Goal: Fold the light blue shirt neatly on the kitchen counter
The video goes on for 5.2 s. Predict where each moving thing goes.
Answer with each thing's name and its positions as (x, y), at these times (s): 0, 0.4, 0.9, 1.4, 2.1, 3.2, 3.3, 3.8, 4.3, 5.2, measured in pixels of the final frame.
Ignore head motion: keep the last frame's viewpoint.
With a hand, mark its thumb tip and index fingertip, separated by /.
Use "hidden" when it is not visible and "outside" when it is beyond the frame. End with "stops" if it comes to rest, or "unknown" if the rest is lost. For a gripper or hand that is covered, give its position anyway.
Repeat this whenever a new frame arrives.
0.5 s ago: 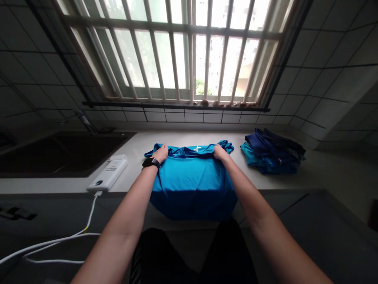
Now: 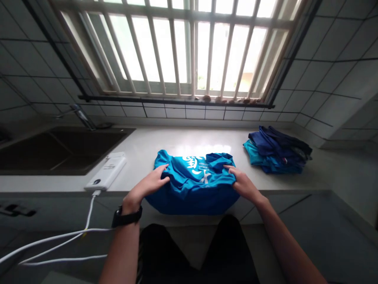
light blue T-shirt: (194, 180) (195, 177) (193, 176) (196, 176) (197, 177) (188, 178) (187, 178) (185, 180) (184, 181) (193, 176)
left hand: (168, 174)/(169, 164) (173, 163)/(172, 161) (157, 173)/(160, 171) (189, 181)/(189, 171) (179, 179)/(176, 171) unknown
right hand: (227, 176)/(223, 176) (220, 164)/(216, 164) (236, 183)/(237, 181) (242, 157)/(237, 156) (223, 170)/(224, 162) (222, 184)/(215, 178) (220, 185)/(215, 182) (212, 198)/(203, 178) (212, 192)/(207, 187) (223, 190)/(222, 190)

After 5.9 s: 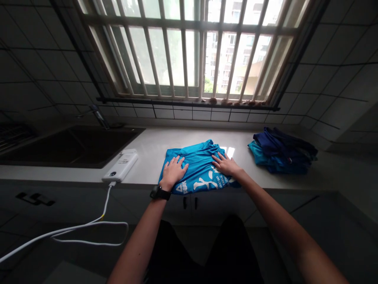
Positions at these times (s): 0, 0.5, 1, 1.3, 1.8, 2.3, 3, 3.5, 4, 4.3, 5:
light blue T-shirt: (200, 168) (197, 168) (197, 168) (199, 169) (212, 172) (210, 174) (207, 176) (221, 199) (204, 173) (208, 180) (205, 183)
left hand: (187, 164)/(184, 158) (178, 167)/(173, 165) (184, 161)/(179, 154) (195, 156)/(192, 154) (209, 187)/(213, 150) (223, 179)/(223, 173) (188, 136)/(183, 149) (209, 164)/(205, 164) (160, 131)/(162, 130) (176, 144)/(181, 141) (190, 165)/(190, 161)
right hand: (212, 162)/(212, 154) (216, 159)/(215, 152) (220, 162)/(217, 165) (211, 176)/(212, 163) (228, 170)/(219, 166) unknown

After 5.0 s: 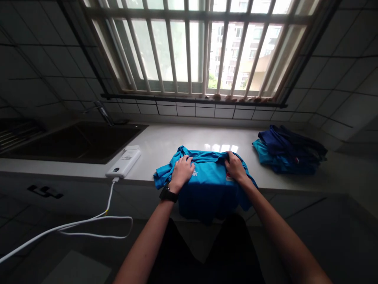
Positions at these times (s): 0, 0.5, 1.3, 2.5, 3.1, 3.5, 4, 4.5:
left hand: (193, 164)/(193, 159) (192, 163)/(191, 158) (194, 156)/(194, 157) (195, 154)/(195, 150) (192, 153)/(190, 147) (192, 153)/(191, 147) (192, 153)/(192, 145) (138, 157)/(139, 152)
right hand: (226, 159)/(223, 154) (228, 161)/(227, 156) (227, 161)/(227, 157) (228, 152)/(232, 147) (252, 151)/(249, 146) (213, 158)/(214, 150) (206, 154)/(206, 149) unknown

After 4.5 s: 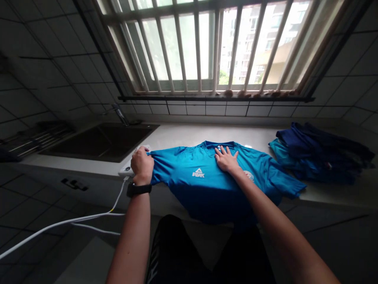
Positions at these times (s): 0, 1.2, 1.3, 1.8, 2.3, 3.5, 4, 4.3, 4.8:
left hand: (147, 157)/(149, 152) (205, 153)/(205, 147) (205, 153)/(205, 147) (205, 153)/(206, 147) (204, 152)/(204, 146) stops

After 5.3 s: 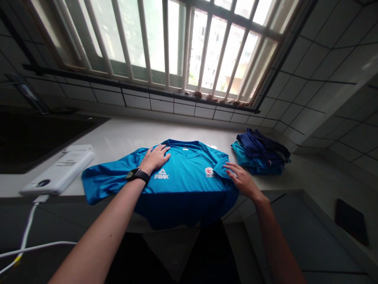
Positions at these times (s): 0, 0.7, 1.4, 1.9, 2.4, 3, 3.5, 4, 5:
light blue T-shirt: (182, 181) (187, 182) (182, 183) (185, 183) (186, 185) (189, 186) (188, 185) (189, 182) (185, 180)
left hand: (169, 153)/(170, 147) (169, 155)/(171, 148) (169, 155)/(170, 148) (151, 153)/(157, 142) (117, 165)/(99, 169) (145, 149)/(143, 152) (150, 178)/(153, 173) (149, 172)/(153, 165) (152, 147)/(153, 145)
right hand: (226, 171)/(221, 170) (220, 160)/(220, 156) (189, 156)/(188, 148) (182, 157)/(181, 150) unknown

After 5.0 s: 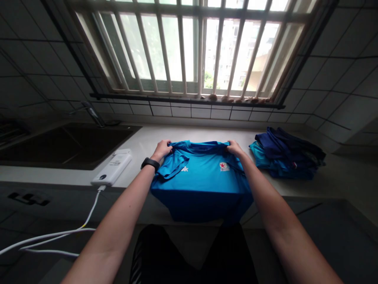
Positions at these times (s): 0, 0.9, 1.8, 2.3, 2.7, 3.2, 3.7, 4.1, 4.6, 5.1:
light blue T-shirt: (202, 179) (206, 181) (205, 186) (203, 180) (203, 175) (204, 179) (206, 177) (209, 180) (210, 178) (208, 181)
left hand: (173, 149)/(173, 147) (187, 154)/(188, 155) (183, 169)/(187, 160) (183, 152)/(185, 148) (184, 139)/(185, 139) (179, 181)/(182, 173) (181, 154)/(182, 155) (191, 190)/(190, 182) (184, 190)/(182, 192) (173, 176)/(172, 170)

